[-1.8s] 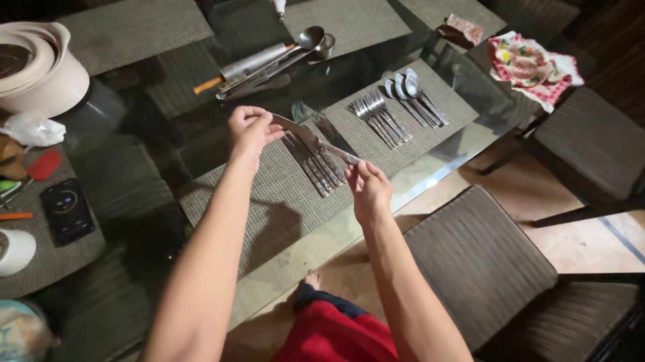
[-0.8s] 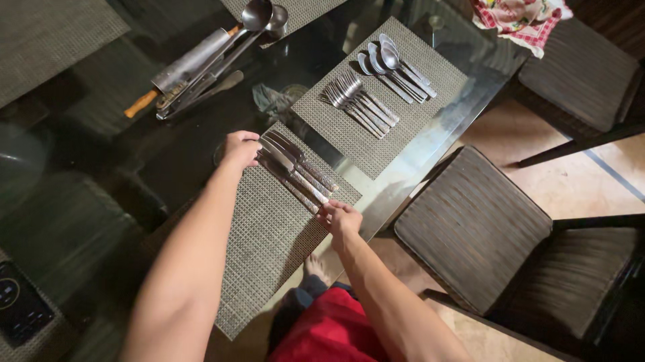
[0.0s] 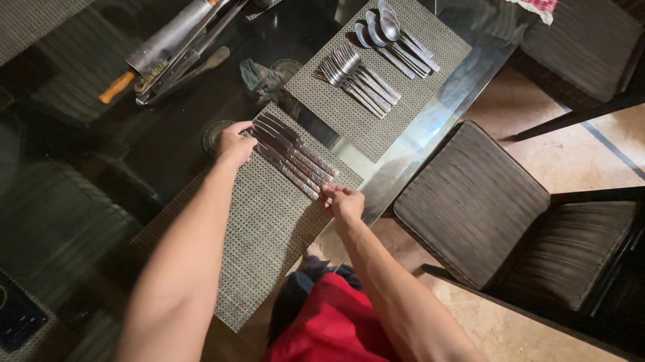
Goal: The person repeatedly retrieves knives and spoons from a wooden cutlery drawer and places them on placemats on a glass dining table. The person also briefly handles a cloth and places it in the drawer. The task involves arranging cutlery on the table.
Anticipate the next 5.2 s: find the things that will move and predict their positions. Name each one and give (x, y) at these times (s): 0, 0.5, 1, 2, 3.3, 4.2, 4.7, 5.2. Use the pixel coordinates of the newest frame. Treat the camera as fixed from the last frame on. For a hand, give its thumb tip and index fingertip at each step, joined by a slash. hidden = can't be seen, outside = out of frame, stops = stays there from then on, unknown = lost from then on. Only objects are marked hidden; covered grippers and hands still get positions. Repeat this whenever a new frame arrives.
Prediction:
left hand: (254, 142)/(252, 122) (255, 145)/(250, 123) (251, 147)/(247, 126) (65, 81)/(66, 130) outside unknown
right hand: (325, 186)/(327, 186) (327, 188)/(327, 187) (331, 187)/(328, 187) outside/(329, 2) unknown

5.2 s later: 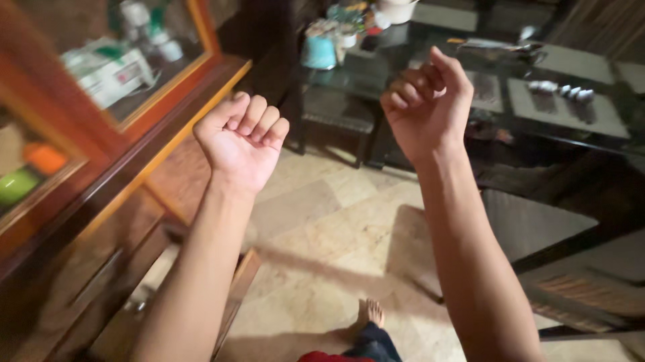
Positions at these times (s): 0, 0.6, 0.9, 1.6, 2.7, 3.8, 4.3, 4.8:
table knife with patterned handle: hidden hidden hidden hidden hidden (163, 295) (156, 294) (186, 262)
left hand: (240, 97)/(229, 127) (134, 240)/(112, 264) (112, 242)/(103, 238) (35, 214)/(33, 209) (153, 264)/(152, 263) (187, 297)/(191, 286) (184, 294)/(186, 286) (169, 276)/(167, 281)
right hand: (437, 51)/(442, 89) (243, 143)/(268, 173) (157, 159)/(172, 180) (70, 165)/(75, 169) (178, 258)/(175, 261) (195, 289)/(206, 290) (188, 283)/(200, 284) (188, 253)/(192, 258)

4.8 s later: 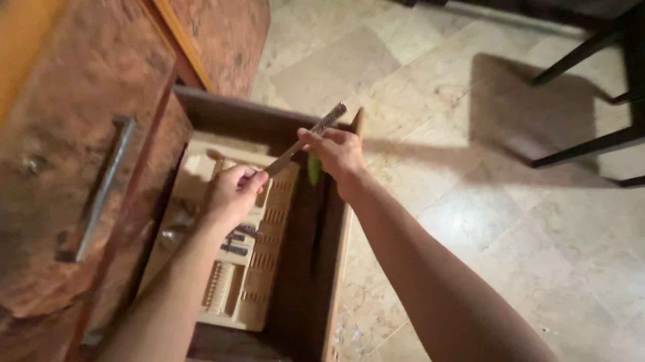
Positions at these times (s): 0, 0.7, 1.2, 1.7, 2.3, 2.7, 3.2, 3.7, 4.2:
table knife with patterned handle: (292, 151) (444, 36) outside hidden hidden hidden hidden hidden outside
left hand: (264, 176)/(259, 183) (275, 12)/(274, 18) outside unknown
right hand: (302, 133)/(306, 143) outside/(596, 44) outside unknown

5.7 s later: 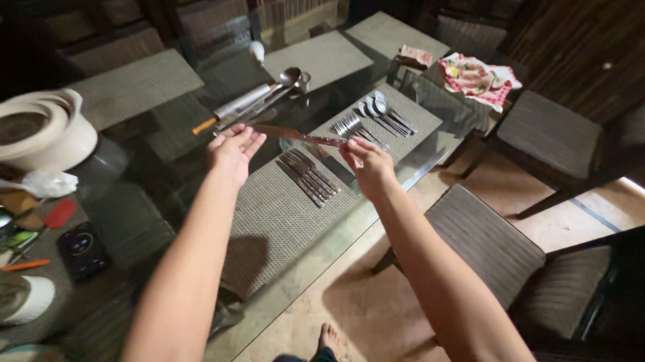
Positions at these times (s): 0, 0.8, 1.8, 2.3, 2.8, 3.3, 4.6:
table knife with patterned handle: (301, 137) (304, 177) (307, 185) (306, 185) (304, 185) stops
left hand: (248, 130)/(243, 128) (276, 159)/(275, 154) (291, 169)/(286, 160) (295, 167)/(286, 159) (293, 171)/(285, 161) (291, 175)/(284, 161) (255, 114)/(254, 114)
right hand: (354, 146)/(352, 140) (332, 196)/(338, 194) (333, 207)/(339, 206) (319, 209)/(338, 206) (322, 210)/(337, 207) (322, 208)/(337, 207) (316, 79)/(320, 82)

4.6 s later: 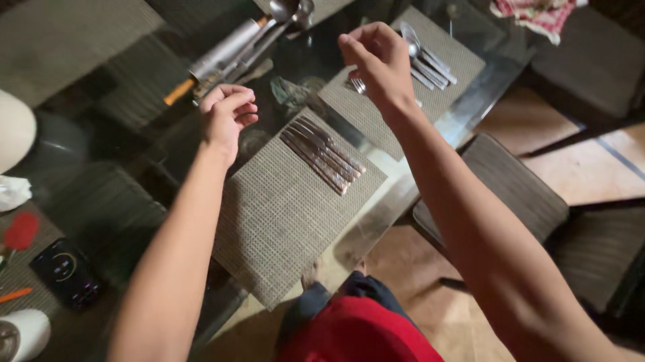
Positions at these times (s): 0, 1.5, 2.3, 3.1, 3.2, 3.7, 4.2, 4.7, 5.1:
left hand: (246, 93)/(245, 92) outside outside unknown
right hand: (344, 38)/(349, 41) (299, 264)/(271, 230) unknown

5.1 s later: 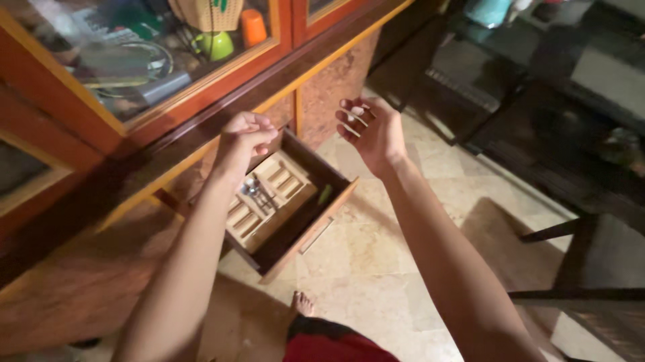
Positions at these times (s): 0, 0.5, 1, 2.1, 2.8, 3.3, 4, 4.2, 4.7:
table knife with patterned handle: (263, 191) (263, 191) (263, 191) (267, 191) (266, 191) (289, 186) (387, 150) (416, 147) (471, 132)
left hand: (272, 131)/(266, 124) (275, 141)/(270, 137) (268, 175)/(266, 174) (263, 203)/(261, 193) (258, 198)/(253, 192) (261, 174)/(263, 175) (349, 136)/(351, 136) (375, 129)/(378, 131) (436, 107)/(439, 104)
right hand: (369, 101)/(357, 104) (314, 132)/(308, 136) (301, 173)/(299, 176) (273, 211)/(284, 210) (285, 208)/(287, 206) (314, 198)/(315, 199) (433, 160)/(424, 162) (463, 162)/(454, 163) (515, 156)/(516, 151)

